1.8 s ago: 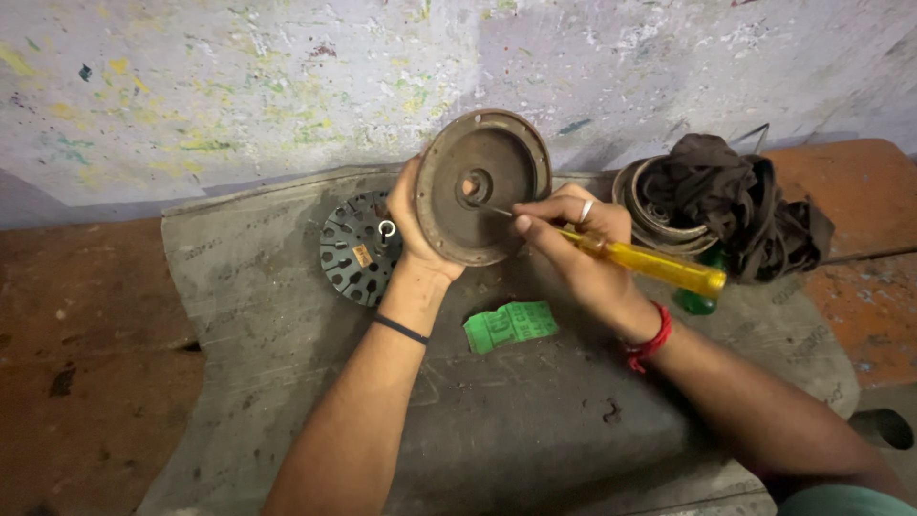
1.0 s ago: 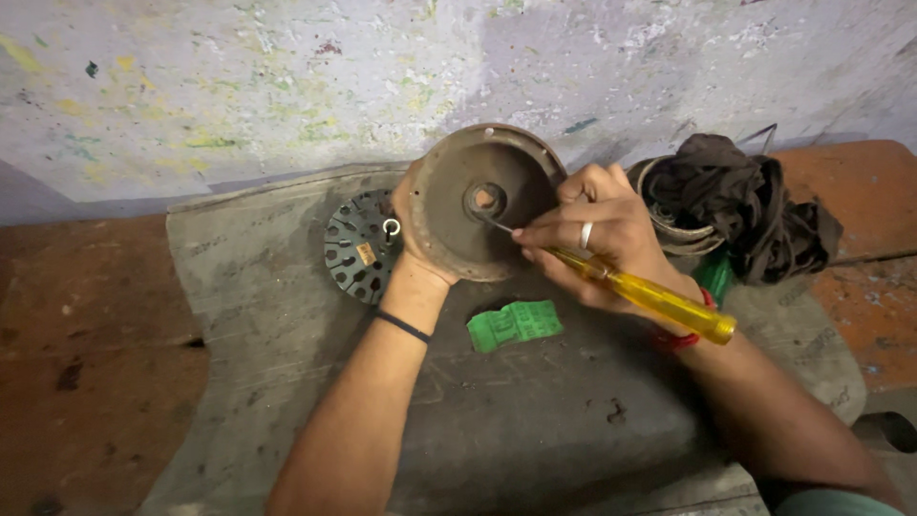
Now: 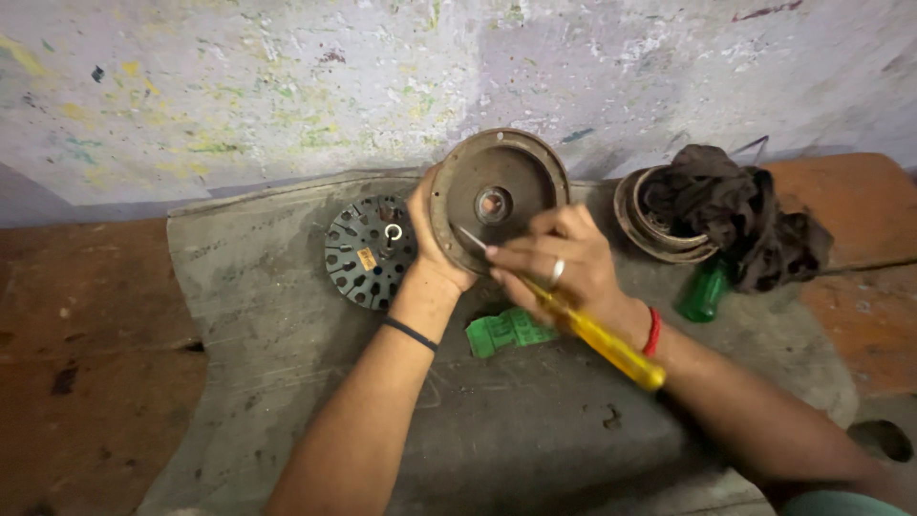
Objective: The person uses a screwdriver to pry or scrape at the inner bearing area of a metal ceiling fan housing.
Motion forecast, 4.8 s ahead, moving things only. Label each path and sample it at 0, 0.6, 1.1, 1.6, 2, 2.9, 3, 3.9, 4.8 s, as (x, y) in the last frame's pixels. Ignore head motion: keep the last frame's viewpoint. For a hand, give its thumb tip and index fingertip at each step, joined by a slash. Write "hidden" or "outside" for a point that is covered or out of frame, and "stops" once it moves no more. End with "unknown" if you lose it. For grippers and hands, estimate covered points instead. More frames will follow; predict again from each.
round metal fan housing: (499, 204) (472, 176) (466, 177) (477, 181) (481, 181) (486, 183) (478, 184) (495, 202) (491, 195)
yellow-handled screwdriver: (573, 318) (658, 183) (678, 254) (646, 237) (634, 222) (656, 229) (614, 268) (594, 314) (611, 281)
left hand: (430, 162)/(485, 151) (397, 157)/(447, 132) (395, 158)/(440, 133) (409, 157)/(448, 139) (411, 156)/(459, 140) (414, 160)/(454, 141) (415, 161)/(455, 139) (429, 160)/(478, 153) (426, 158)/(471, 150)
right hand: (493, 261)/(497, 248) (586, 192)/(585, 202) (583, 203)/(585, 206) (551, 227)/(547, 237) (542, 221)/(542, 231) (561, 196)/(563, 201) (546, 220)/(553, 218) (505, 274)/(509, 262) (516, 253)/(521, 244)

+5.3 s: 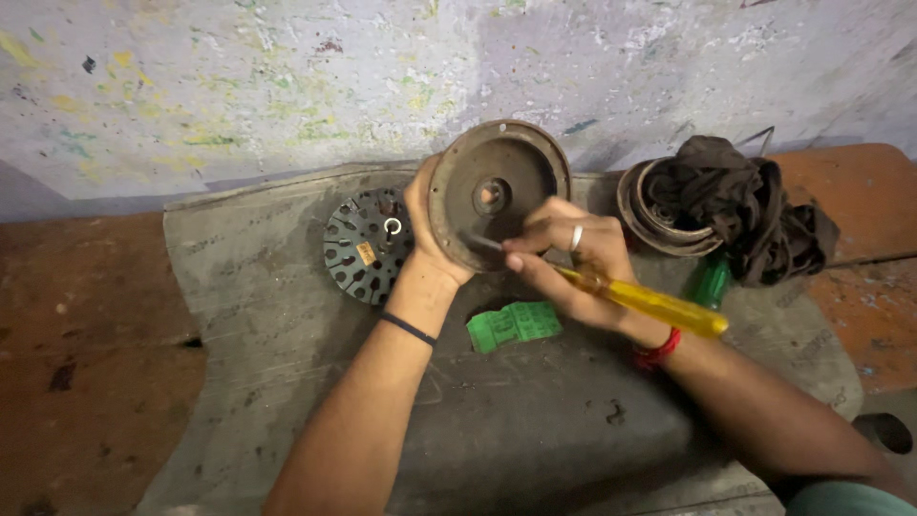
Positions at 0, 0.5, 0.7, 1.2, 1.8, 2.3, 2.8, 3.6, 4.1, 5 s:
round metal fan housing: (499, 196) (508, 205) (507, 203) (509, 198) (511, 203) (509, 205) (508, 204) (512, 208) stops
yellow-handled screwdriver: (608, 288) (611, 278) (607, 278) (591, 306) (600, 298) (620, 255) (633, 251) (609, 293) (638, 258) (671, 222)
left hand: (430, 155)/(485, 150) (443, 158)/(505, 153) (443, 160)/(504, 154) (440, 158)/(489, 150) (441, 163)/(493, 154) (447, 163)/(510, 157) (454, 160)/(503, 158) (470, 160)/(498, 168) (469, 165)/(504, 164) (469, 162)/(513, 158)
right hand: (515, 255)/(518, 247) (523, 239)/(527, 227) (524, 231)/(530, 218) (513, 246)/(520, 236) (514, 243)/(518, 240) (530, 219)/(529, 225) (542, 209)/(543, 212) (532, 226)/(542, 223) (553, 206)/(555, 214) (571, 187)/(569, 201)

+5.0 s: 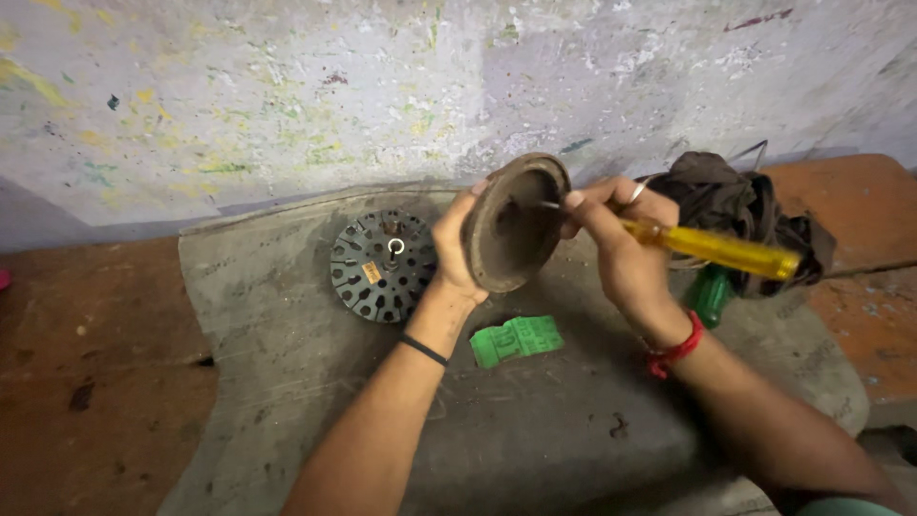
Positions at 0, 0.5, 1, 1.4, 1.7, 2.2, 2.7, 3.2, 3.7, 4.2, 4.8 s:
yellow-handled screwdriver: (666, 236) (644, 266) (656, 253) (629, 293) (632, 277) (619, 298) (620, 295) (645, 261) (646, 249) (654, 237) (650, 250)
left hand: (470, 183)/(513, 178) (470, 184)/(517, 181) (464, 184)/(497, 180) (462, 187)/(496, 182) (459, 187)/(498, 178) (460, 184)/(494, 177) (456, 186)/(497, 179) (460, 184)/(498, 180) (437, 182)/(492, 172) (433, 178)/(486, 167) (468, 179)/(523, 176)
right hand: (568, 205)/(567, 218) (559, 217)/(558, 229) (564, 210)/(562, 222) (552, 222)/(554, 232) (555, 218)/(554, 231) (547, 233)/(550, 236) (541, 236)/(547, 237) (558, 213)/(561, 222) (556, 223)/(564, 219) (559, 216)/(565, 211) (555, 226)/(559, 221)

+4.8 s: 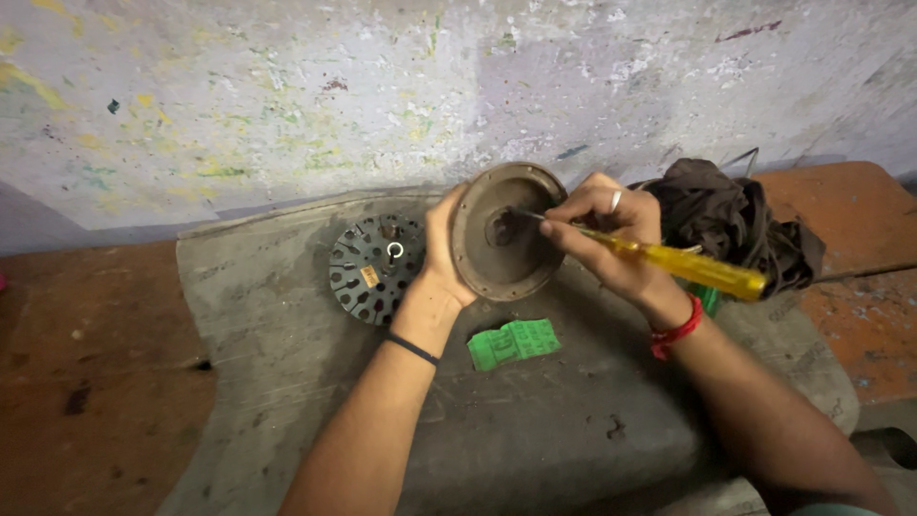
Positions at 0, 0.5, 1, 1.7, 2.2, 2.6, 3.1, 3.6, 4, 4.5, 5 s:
round metal fan housing: (509, 231) (518, 237) (521, 238) (521, 236) (523, 240) (519, 234) (515, 231) (516, 233) (520, 235) (518, 229) (526, 236)
yellow-handled screwdriver: (643, 252) (630, 274) (617, 294) (653, 257) (648, 253) (589, 311) (592, 328) (607, 308) (594, 324) (590, 339) (635, 283)
left hand: (463, 181)/(518, 179) (478, 189)/(523, 191) (492, 188)/(522, 196) (493, 188)/(528, 197) (491, 192)/(530, 195) (478, 188)/(521, 187) (479, 185)/(508, 188) (482, 188)/(513, 192) (489, 189)/(521, 195) (484, 192)/(511, 195) (497, 188)/(535, 190)
right hand: (549, 228)/(553, 223) (539, 234)/(550, 234) (533, 241)/(546, 245) (551, 221)/(556, 225) (550, 229)/(552, 234) (518, 266)/(532, 249) (520, 270)/(517, 255) (518, 255)/(533, 252) (518, 255)/(528, 248) (513, 269)/(528, 271) (535, 231)/(553, 236)

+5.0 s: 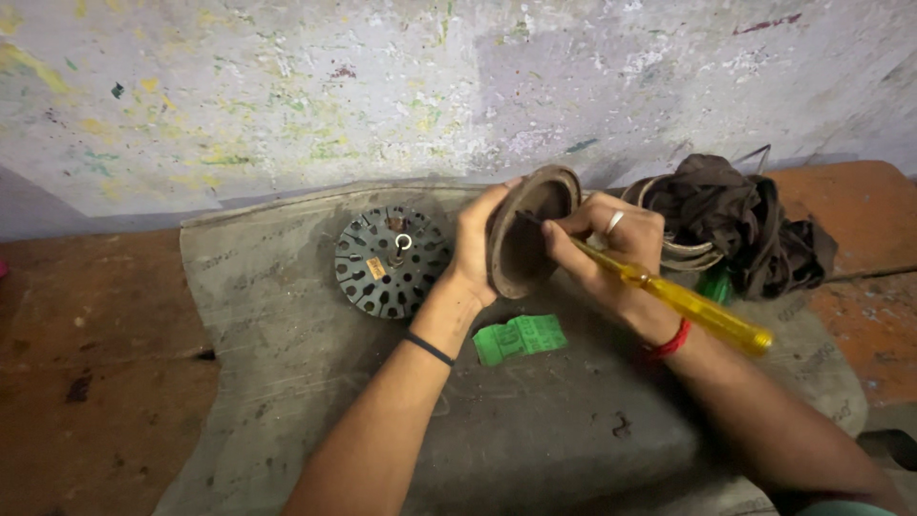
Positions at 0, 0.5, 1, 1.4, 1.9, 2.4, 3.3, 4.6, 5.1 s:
round metal fan housing: (534, 232) (536, 231) (535, 231) (528, 228) (516, 220) (506, 210) (495, 201) stops
yellow-handled screwdriver: (646, 281) (666, 266) (669, 257) (670, 238) (642, 264) (633, 295) (621, 292) (636, 257) (632, 273)
left hand: (506, 183)/(544, 186) (503, 178)/(545, 182) (500, 181)/(542, 184) (490, 180)/(533, 179) (469, 174)/(517, 177) (448, 171)/(503, 166) (425, 172)/(469, 154) stops
right hand: (545, 227)/(563, 233) (557, 220)/(561, 234) (564, 210)/(571, 229) (566, 204)/(571, 224) (548, 229)/(557, 241) (533, 242)/(546, 245) (530, 241)/(545, 245) (538, 227)/(545, 240) (530, 242)/(542, 254)

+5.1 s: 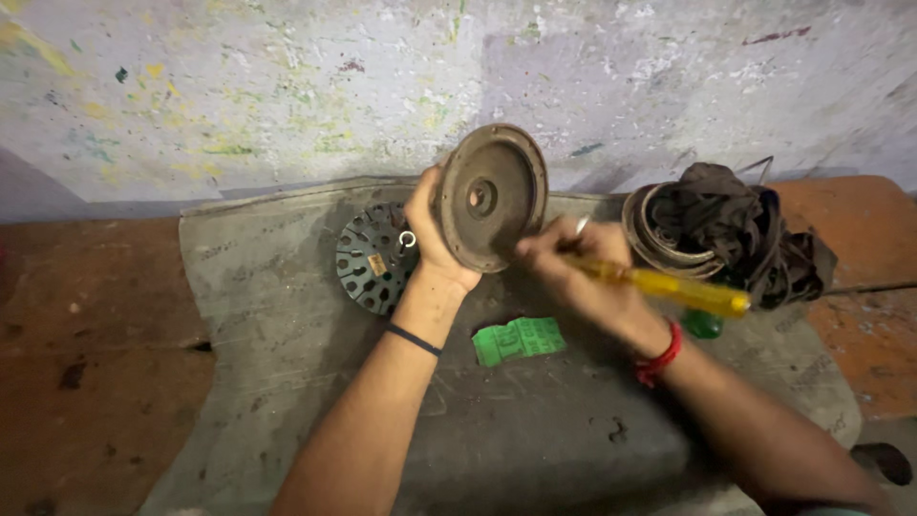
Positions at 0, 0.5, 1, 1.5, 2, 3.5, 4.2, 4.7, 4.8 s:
yellow-handled screwdriver: (630, 275) (626, 276) (640, 263) (636, 262) (628, 272) (636, 268) (625, 269) (611, 291) (614, 277)
left hand: (428, 167)/(473, 153) (433, 166)/(476, 154) (442, 170)/(485, 156) (445, 165)/(490, 153) (444, 166)/(489, 156) (425, 166)/(464, 154) (422, 170)/(473, 149) (427, 161)/(476, 145) (408, 157)/(476, 141)

